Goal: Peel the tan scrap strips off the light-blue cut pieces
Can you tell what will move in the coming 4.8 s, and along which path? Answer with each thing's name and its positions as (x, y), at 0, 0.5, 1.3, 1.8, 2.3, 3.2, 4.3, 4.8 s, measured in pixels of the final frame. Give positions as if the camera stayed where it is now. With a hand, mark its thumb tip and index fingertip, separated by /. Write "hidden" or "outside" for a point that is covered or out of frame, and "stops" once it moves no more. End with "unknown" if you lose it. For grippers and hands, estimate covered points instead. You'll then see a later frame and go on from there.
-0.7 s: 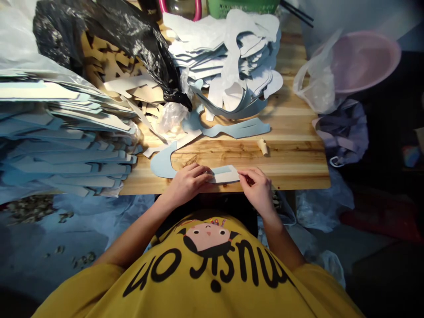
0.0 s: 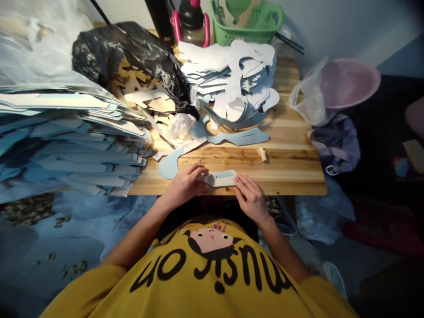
light-blue cut piece: (202, 178) (204, 178) (204, 177) (204, 177) (200, 177) (203, 177) (204, 188) (26, 90)
white adhesive strip: (221, 182) (214, 180) (219, 180) (222, 180) (219, 181) (215, 180) (223, 194) (65, 99)
white adhesive strip: (185, 148) (185, 148) (185, 148) (185, 148) (185, 148) (185, 148) (183, 158) (188, 157)
tan backing strip: hidden hidden (209, 186) (210, 185) (182, 196) hidden hidden hidden
left hand: (209, 186)/(208, 172) (207, 189)/(206, 187) (211, 184)/(211, 187) (201, 184)/(200, 187) (193, 199)/(187, 202) (194, 176)/(190, 182) (195, 199)/(206, 193) outside
right hand: (237, 189)/(230, 179) (209, 183)/(209, 186) (217, 187)/(212, 187) (235, 176)/(235, 179) (239, 178)/(231, 180) (221, 186)/(216, 183) (190, 159)/(187, 152) (203, 158)/(204, 154)

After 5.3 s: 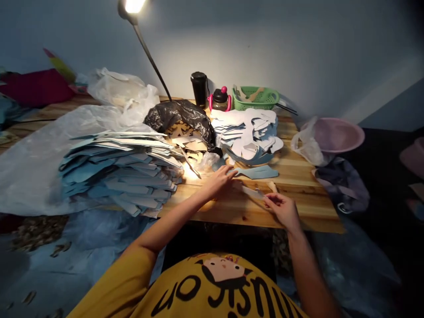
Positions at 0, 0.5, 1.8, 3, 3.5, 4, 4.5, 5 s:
light-blue cut piece: (244, 171) (227, 193) (223, 197) stops
white adhesive strip: (255, 193) (284, 190) (218, 192) (243, 201) (243, 201) (242, 202) (242, 202) (235, 200)
tan backing strip: hidden hidden (238, 202) (230, 207) stops
left hand: (233, 180)/(238, 172) (220, 197)/(230, 191) (209, 197)/(209, 201) (230, 197)/(229, 198) (230, 198)/(230, 199) (229, 200)/(233, 200) (228, 201)/(234, 200) (233, 211)/(221, 192)
right hand: (262, 199)/(263, 198) (291, 207)/(290, 207) (267, 204)/(272, 207) (259, 200)/(255, 200) (259, 200)/(255, 200) (258, 201)/(253, 199) (253, 209)/(247, 196) (246, 200)/(240, 194)

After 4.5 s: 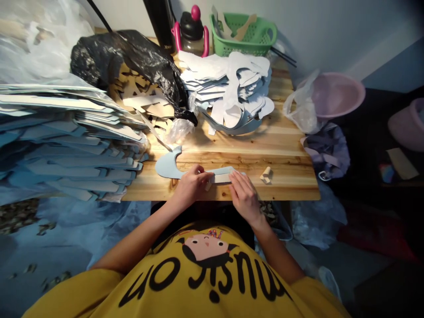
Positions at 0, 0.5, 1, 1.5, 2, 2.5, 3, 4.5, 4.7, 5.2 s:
light-blue cut piece: (199, 175) (197, 175) (197, 176) (193, 173) (194, 173) (194, 173) (194, 172) outside stops
white adhesive strip: (221, 178) (211, 178) (208, 176) (203, 176) (202, 176) (202, 176) (203, 176) outside stops
white adhesive strip: hidden hidden hidden hidden hidden hidden hidden (145, 130) (160, 150) (205, 176)
tan backing strip: (208, 185) (205, 185) (180, 176) hidden hidden hidden hidden hidden hidden hidden
left hand: (205, 178)/(213, 176) (210, 189)/(195, 169) (178, 174)/(169, 158) (143, 209)/(146, 197) (190, 173)/(186, 180) (193, 177)/(188, 172) (195, 181)/(197, 175) (159, 148)/(164, 147) (168, 174)/(177, 166) (174, 194)/(183, 193)
right hand: (232, 186)/(227, 172) (225, 177)/(217, 170) (216, 176)/(209, 169) (212, 178)/(207, 173) (210, 179)/(205, 173) (207, 183)/(202, 173) (196, 177)/(196, 177) (209, 182)/(205, 181) (206, 183)/(203, 187) (223, 167)/(224, 169)

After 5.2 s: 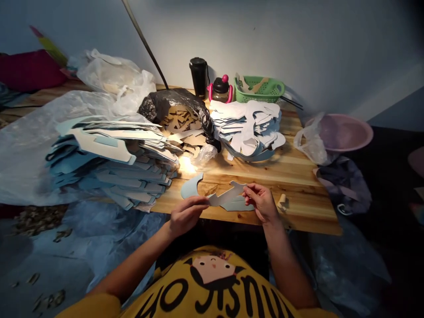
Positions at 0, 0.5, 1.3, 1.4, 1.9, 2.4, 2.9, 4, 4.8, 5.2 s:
white adhesive strip: (227, 195) (228, 200) (229, 220) (227, 219) (201, 193) (214, 201) (241, 213) (239, 204) (240, 204) (236, 201)
tan backing strip: hidden hidden hidden hidden (228, 211) (213, 190) hidden hidden hidden (214, 206)
left hand: (200, 208)/(208, 207) (229, 207)/(231, 204) (233, 214)/(231, 217) (230, 211)/(228, 215) (186, 187)/(188, 195) (221, 211)/(215, 210) (227, 213)/(228, 210) (222, 201)/(229, 203) (227, 203)/(228, 205) (242, 216)/(249, 212)
right hand: (243, 189)/(243, 191) (235, 205)/(234, 212) (236, 211)/(237, 222) (236, 211)/(237, 222) (238, 215)/(243, 229) (240, 217)/(245, 212) (260, 211)/(261, 212) (257, 204)/(251, 202) (257, 204)/(249, 201) (262, 203)/(259, 198)

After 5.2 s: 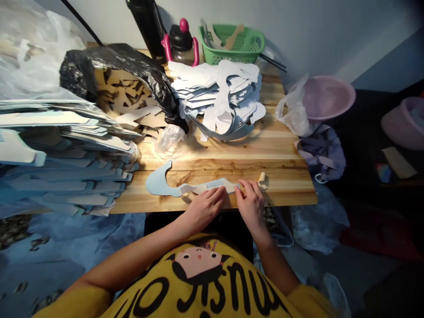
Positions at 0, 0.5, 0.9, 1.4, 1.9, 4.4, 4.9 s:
white adhesive strip: (212, 188) (206, 192) (199, 192) (195, 192) (194, 190) hidden hidden
tan backing strip: (187, 197) (189, 200) (176, 190) (138, 227) hidden hidden hidden
left hand: (220, 203)/(227, 197) (195, 207)/(181, 193) (175, 192)/(175, 175) (135, 231)/(145, 215) (182, 188)/(178, 194) unknown
right hand: (239, 187)/(237, 181) (230, 189)/(224, 185) (204, 189)/(199, 182) (200, 192)/(196, 187) (199, 192)/(195, 187) unknown

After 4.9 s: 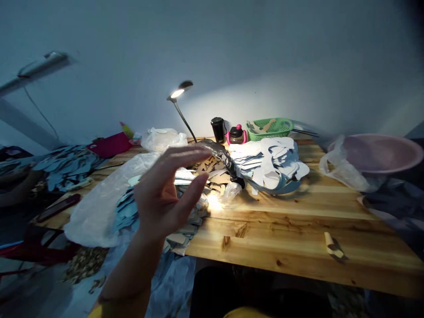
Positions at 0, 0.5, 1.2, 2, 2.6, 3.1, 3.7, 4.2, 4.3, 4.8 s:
bunch of light-blue cut pieces: (273, 189) (269, 188) (246, 232) (244, 234) (240, 237) stops
white adhesive strip: hidden hidden hidden hidden (211, 179) (217, 182) (244, 224) (256, 219) (243, 215) (251, 234)
tan backing strip: hidden hidden hidden hidden hidden hidden hidden hidden (271, 221) (237, 224)
left hand: (208, 174)/(212, 158) (250, 229)/(254, 227) (230, 223)/(219, 221) (222, 228)/(213, 219) (214, 184)/(216, 180) (211, 187)/(213, 185) (251, 243)/(253, 232) (239, 221)/(242, 227) (227, 216)/(229, 223) (265, 255)/(264, 255)

